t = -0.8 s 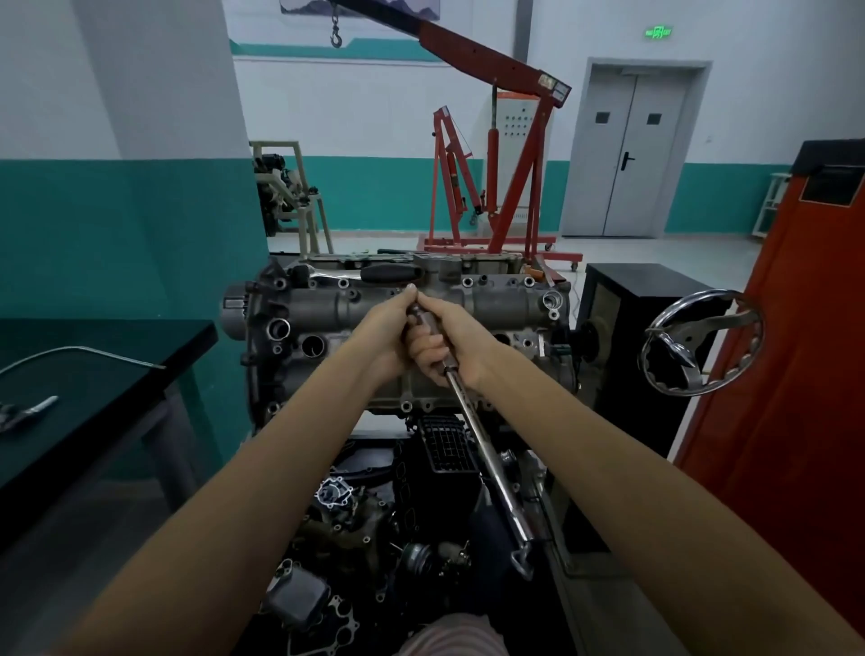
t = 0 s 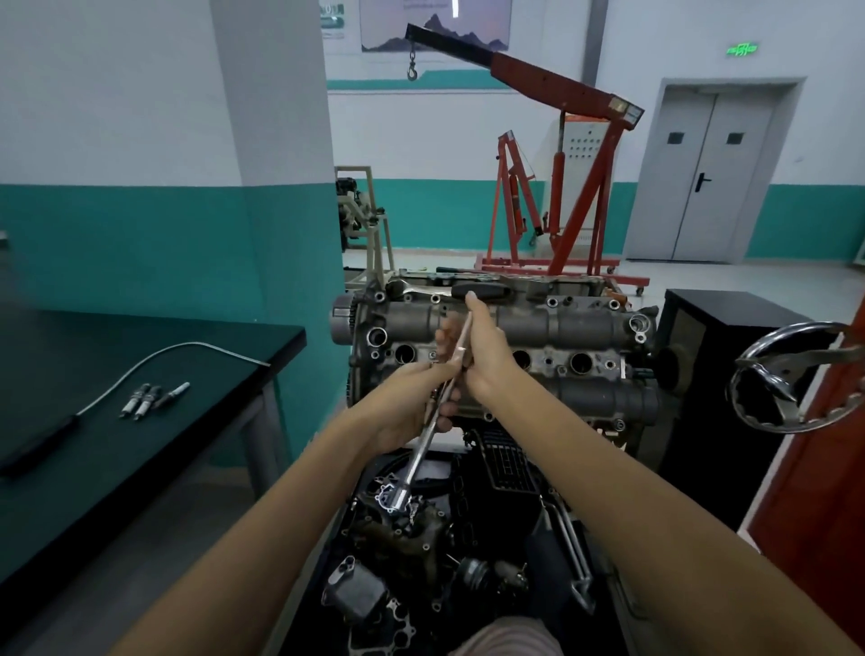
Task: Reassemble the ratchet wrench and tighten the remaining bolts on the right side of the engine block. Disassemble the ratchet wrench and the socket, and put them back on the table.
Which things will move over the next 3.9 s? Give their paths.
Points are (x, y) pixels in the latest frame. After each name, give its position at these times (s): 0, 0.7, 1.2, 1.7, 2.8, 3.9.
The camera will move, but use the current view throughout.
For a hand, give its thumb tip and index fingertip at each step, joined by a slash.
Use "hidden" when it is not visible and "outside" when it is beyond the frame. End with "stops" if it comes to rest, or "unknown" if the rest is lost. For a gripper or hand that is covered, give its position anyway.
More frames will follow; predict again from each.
chrome extension bar with socket: (435, 408) (414, 374) (401, 354) (303, 360) (135, 381) (123, 390)
ratchet wrench with black handle: (458, 289) (458, 289) (444, 291) (383, 256) (184, 373) (173, 381)
left hand: (464, 359)/(462, 379) (433, 368)/(421, 397) (403, 308)/(404, 308) (331, 308)/(325, 307) (135, 383)/(135, 394) (123, 387)/(122, 387)
right hand: (462, 294)/(447, 316) (498, 298)/(494, 318) (453, 289)/(450, 283) (394, 260)/(394, 261) (163, 391)/(178, 390) (165, 386)/(181, 386)

